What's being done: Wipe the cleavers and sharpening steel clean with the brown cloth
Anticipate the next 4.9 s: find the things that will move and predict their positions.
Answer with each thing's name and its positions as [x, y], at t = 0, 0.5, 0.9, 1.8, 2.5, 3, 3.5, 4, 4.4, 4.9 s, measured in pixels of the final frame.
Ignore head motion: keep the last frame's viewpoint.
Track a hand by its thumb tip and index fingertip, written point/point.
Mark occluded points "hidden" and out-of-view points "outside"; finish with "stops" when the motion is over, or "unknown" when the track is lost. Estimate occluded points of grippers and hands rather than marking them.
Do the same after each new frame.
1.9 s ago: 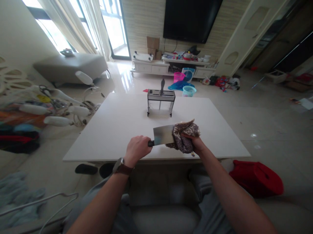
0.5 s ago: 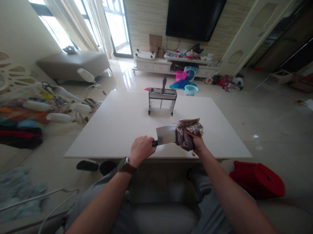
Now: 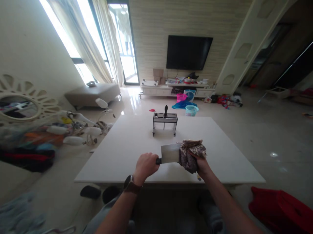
steel cleaver with black handle: [172, 153] [173, 148] [171, 144] [178, 135] stops
brown patterned cloth: [192, 155] [192, 150] [192, 145] [176, 151] stops
left hand: [156, 162]/[156, 164] [157, 154]/[157, 156] [156, 153]/[156, 155] [171, 160]/[170, 162] stops
right hand: [189, 150]/[190, 148] [188, 145]/[190, 143] [190, 141]/[191, 140] [176, 151]/[176, 149] [176, 151]/[178, 147] [175, 151]/[178, 148] stops

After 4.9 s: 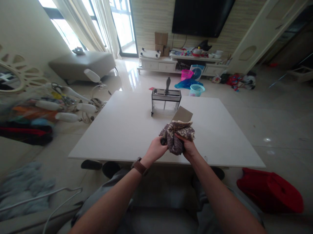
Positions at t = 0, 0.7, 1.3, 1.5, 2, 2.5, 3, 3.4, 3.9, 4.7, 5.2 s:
steel cleaver with black handle: [179, 118] [179, 119] [175, 120] [178, 118] [175, 124] [173, 133] [168, 142] [170, 137] [168, 139] stops
brown patterned cloth: [177, 136] [177, 136] [186, 131] [176, 135] [195, 127] [187, 129] [188, 137] [193, 126] [188, 134] stops
left hand: [170, 145]/[167, 147] [170, 146]/[169, 146] [169, 145]/[165, 145] [170, 145]/[169, 144] [166, 144]/[161, 144] [168, 147]/[164, 147] [153, 147]/[151, 147] [157, 144]/[155, 146] [152, 143]/[153, 143] stops
right hand: [174, 133]/[176, 131] [175, 134]/[177, 131] [182, 129]/[184, 127] [172, 136]/[176, 131] [188, 126]/[192, 123] [184, 128]/[188, 124] [184, 138]/[185, 128] [188, 125]/[190, 119] [182, 135]/[184, 123] [181, 136]/[183, 123] [180, 136]/[182, 124]

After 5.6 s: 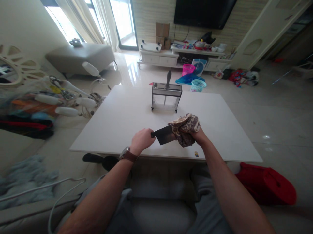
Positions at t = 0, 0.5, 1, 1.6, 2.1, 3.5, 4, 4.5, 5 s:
brown patterned cloth: [186, 129] [186, 130] [186, 129] [186, 129] [187, 125] [187, 129] [188, 128] [190, 123] [190, 125]
right hand: [180, 130]/[181, 118] [179, 130]/[180, 119] [179, 130]/[180, 119] [180, 129]/[181, 118] [182, 125]/[185, 115] [182, 129]/[184, 117] [182, 128]/[184, 116] [185, 122]/[188, 115] [186, 123]/[189, 114]

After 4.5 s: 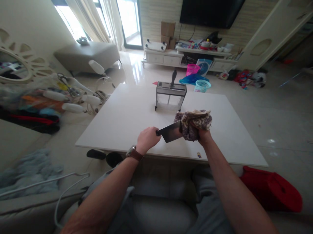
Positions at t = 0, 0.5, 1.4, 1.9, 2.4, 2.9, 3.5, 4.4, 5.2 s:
steel cleaver with black handle: [173, 132] [173, 132] [173, 133] [174, 132] [173, 133] [175, 131] [178, 114] [182, 110] [179, 104]
brown patterned cloth: [194, 124] [194, 125] [193, 128] [195, 125] [192, 128] [198, 121] [188, 124] [187, 125] [178, 120]
left hand: [158, 135]/[158, 137] [159, 135]/[158, 137] [159, 135]/[159, 138] [160, 135]/[160, 137] [159, 135]/[159, 138] [160, 135]/[161, 138] [171, 134]/[168, 138] [175, 137]/[172, 139] [169, 130]/[169, 131]
right hand: [189, 122]/[193, 115] [190, 124]/[193, 115] [187, 129]/[190, 117] [189, 124]/[193, 116] [186, 130]/[189, 118] [195, 118]/[196, 116] [185, 122]/[184, 120] [185, 124]/[188, 121] [175, 119]/[181, 116]

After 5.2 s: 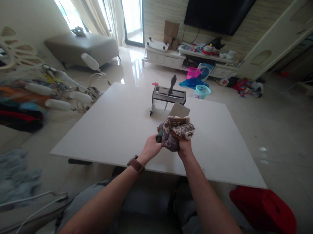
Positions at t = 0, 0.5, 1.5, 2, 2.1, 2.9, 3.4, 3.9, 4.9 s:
steel cleaver with black handle: [177, 114] [177, 118] [170, 115] [177, 116] [178, 116] [181, 116] [171, 137] [167, 136] [167, 136]
brown patterned cloth: [175, 132] [176, 138] [172, 135] [174, 133] [175, 134] [178, 133] [186, 129] [181, 132] [181, 132]
left hand: [164, 143]/[163, 144] [166, 148]/[165, 148] [159, 143]/[158, 143] [162, 147]/[162, 147] [161, 146]/[161, 147] [161, 148]/[161, 148] stops
right hand: [172, 132]/[179, 127] [172, 140]/[177, 132] [166, 135]/[175, 127] [172, 133]/[175, 129] [172, 133]/[177, 128] [177, 131]/[180, 127] [184, 128]/[186, 126] [179, 130]/[181, 127] [178, 130]/[180, 128]

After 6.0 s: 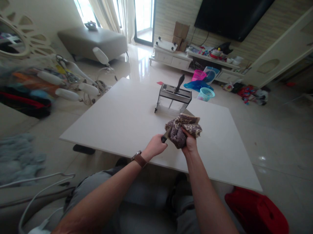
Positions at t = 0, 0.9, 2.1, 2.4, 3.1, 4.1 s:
steel cleaver with black handle: [169, 133] [169, 133] [164, 136] [169, 130] [173, 121] [192, 112]
brown patterned cloth: [183, 129] [183, 130] [186, 137] [194, 127] [202, 125] hidden
left hand: [164, 146]/[164, 145] [164, 146]/[163, 145] [147, 135]/[150, 136] [152, 131]/[153, 133] [156, 128]/[156, 129] [173, 144]/[171, 146]
right hand: [181, 127]/[184, 125] [181, 127]/[184, 125] [183, 135]/[186, 125] [192, 125]/[196, 119] [201, 122]/[198, 120] unknown

